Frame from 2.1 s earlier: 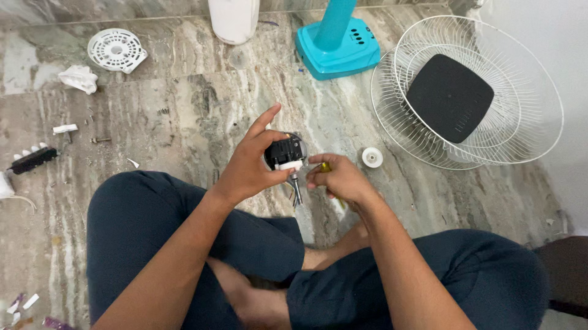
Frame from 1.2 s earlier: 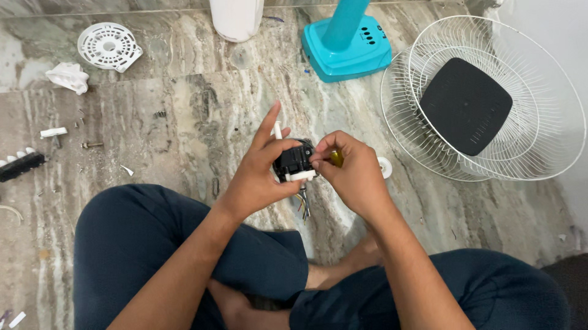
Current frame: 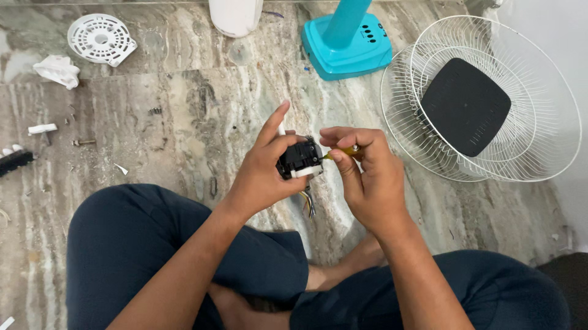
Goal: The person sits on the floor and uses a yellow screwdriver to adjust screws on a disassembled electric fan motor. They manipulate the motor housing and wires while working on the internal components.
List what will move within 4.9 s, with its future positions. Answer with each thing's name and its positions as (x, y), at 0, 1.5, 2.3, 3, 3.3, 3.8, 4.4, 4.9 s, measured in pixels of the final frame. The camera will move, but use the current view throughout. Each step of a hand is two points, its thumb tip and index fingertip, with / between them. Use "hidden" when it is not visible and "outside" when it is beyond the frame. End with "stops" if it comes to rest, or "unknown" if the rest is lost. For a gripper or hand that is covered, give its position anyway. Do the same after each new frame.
yellow screwdriver: (342, 153) (329, 160) (336, 157) (338, 158) (336, 156) (341, 155) (336, 155) (339, 151)
right hand: (333, 150)/(344, 142) (326, 167)/(327, 146) (338, 154)/(350, 147) (339, 159)/(352, 153) (343, 158)/(348, 148) (345, 154)/(357, 144) (345, 161)/(347, 145) (349, 158)/(349, 142)

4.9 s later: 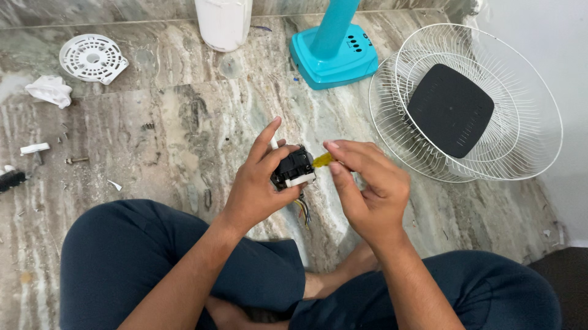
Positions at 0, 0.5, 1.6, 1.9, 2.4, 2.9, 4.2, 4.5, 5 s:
yellow screwdriver: (322, 160) (325, 159) (327, 159) (325, 156) (335, 163) (333, 164) (323, 158) stops
right hand: (332, 167)/(331, 152) (334, 160)/(333, 143) (326, 164)/(335, 146) (333, 160)/(333, 143) (327, 160)/(335, 148) (333, 159)/(337, 144) (326, 162)/(329, 147) (324, 161)/(325, 145) (310, 166)/(321, 153)

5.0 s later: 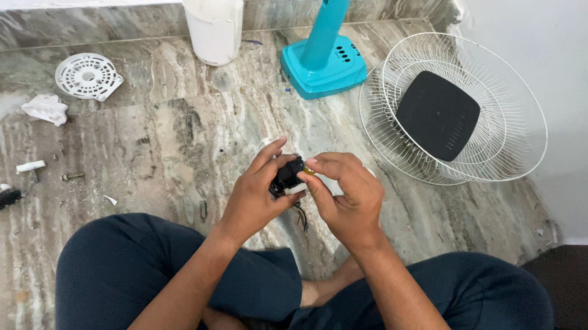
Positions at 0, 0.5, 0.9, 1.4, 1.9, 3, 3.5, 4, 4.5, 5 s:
fan motor with black gearbox: (288, 176) (292, 177) (292, 176) (287, 172) (287, 174) (282, 170) (292, 176) (291, 175) (286, 160) (282, 161)
yellow screwdriver: (309, 170) (313, 170) (313, 168) (321, 165) (318, 168) (320, 160) (318, 163) (318, 169) (330, 170) (316, 182)
left hand: (302, 196)/(294, 158) (302, 195)/(295, 159) (302, 191)/(293, 156) (298, 188)/(289, 154) (298, 191)/(291, 155) (292, 185)/(284, 151) (301, 194)/(297, 157) (300, 193)/(294, 156) (284, 179)/(274, 148) (279, 179)/(265, 150)
right hand: (301, 176)/(310, 163) (314, 171)/(311, 154) (312, 165)/(313, 153) (307, 169)/(327, 155) (317, 174)/(310, 153) (311, 162)/(318, 149) (310, 170)/(313, 158) (308, 172)/(314, 162) (322, 172)/(317, 159) (308, 184)/(308, 166)

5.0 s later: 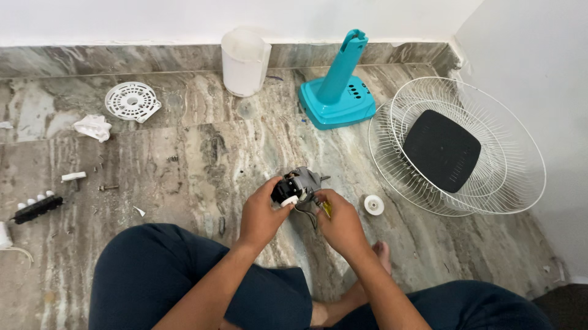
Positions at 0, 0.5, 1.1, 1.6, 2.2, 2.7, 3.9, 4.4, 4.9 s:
yellow screwdriver: (326, 208) (334, 201) (280, 163) (203, 130) (198, 130) (202, 144) (382, 195) (369, 191) (351, 189)
small metal screw: hidden hidden hidden hidden (186, 167) hidden hidden hidden (340, 194)
left hand: (292, 204)/(280, 177) (287, 209)/(277, 181) (259, 176)/(244, 160) (136, 108)/(133, 108) (126, 124)/(124, 124) (133, 121)/(135, 120) (309, 293)/(293, 289) (344, 304)/(343, 281) (280, 201)/(263, 170)
right hand: (318, 210)/(319, 193) (320, 205)/(326, 188) (265, 164)/(269, 161) (195, 134)/(193, 126) (186, 143)/(190, 129) (201, 150)/(199, 146) (362, 200)/(363, 189) (350, 197)/(352, 183) (333, 196)/(333, 185)

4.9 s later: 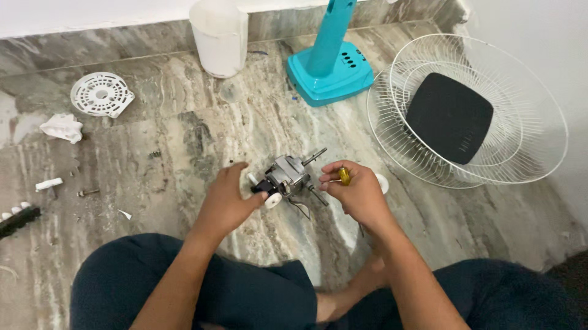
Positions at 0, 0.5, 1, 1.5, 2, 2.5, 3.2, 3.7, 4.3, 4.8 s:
fan motor with black gearbox: (283, 178) (282, 176) (306, 184) (298, 184) (293, 186) (302, 194) (291, 188) (284, 185) (274, 185) (279, 185)
yellow screwdriver: (344, 176) (330, 180) (338, 180) (336, 179) (332, 180) (342, 177) (331, 163) (325, 163) (334, 165) (311, 192)
small metal screw: (333, 181) (322, 184) hidden hidden hidden hidden hidden hidden (323, 164) hidden
left hand: (267, 194)/(247, 161) (273, 198)/(257, 184) (316, 191)/(298, 166) (313, 198)/(293, 169) (308, 207)/(287, 175) (299, 226)/(289, 155) (294, 216)/(249, 144) (285, 212)/(273, 151) (283, 209)/(272, 164) (285, 206)/(276, 164)
right hand: (325, 185)/(324, 173) (313, 190)/(311, 176) (318, 179)/(318, 173) (316, 175)/(315, 172) (312, 176)/(312, 174) (326, 169)/(324, 166) (313, 155)/(312, 154) (306, 158)/(306, 156) (308, 160)/(313, 153) (289, 197)/(298, 189)

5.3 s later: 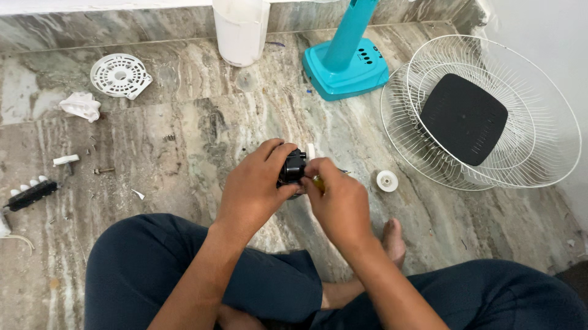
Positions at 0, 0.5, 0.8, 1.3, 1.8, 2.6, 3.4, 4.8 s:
yellow screwdriver: (319, 183) (320, 180) (317, 180) (342, 177) (332, 176) (316, 172) (315, 172) (324, 176)
right hand: (303, 180)/(312, 168) (303, 180)/(315, 160) (302, 180)/(312, 159) (324, 185)/(326, 159) (310, 178)/(328, 166) (309, 181)/(315, 150) (314, 182)/(320, 152) (319, 179)/(325, 163)

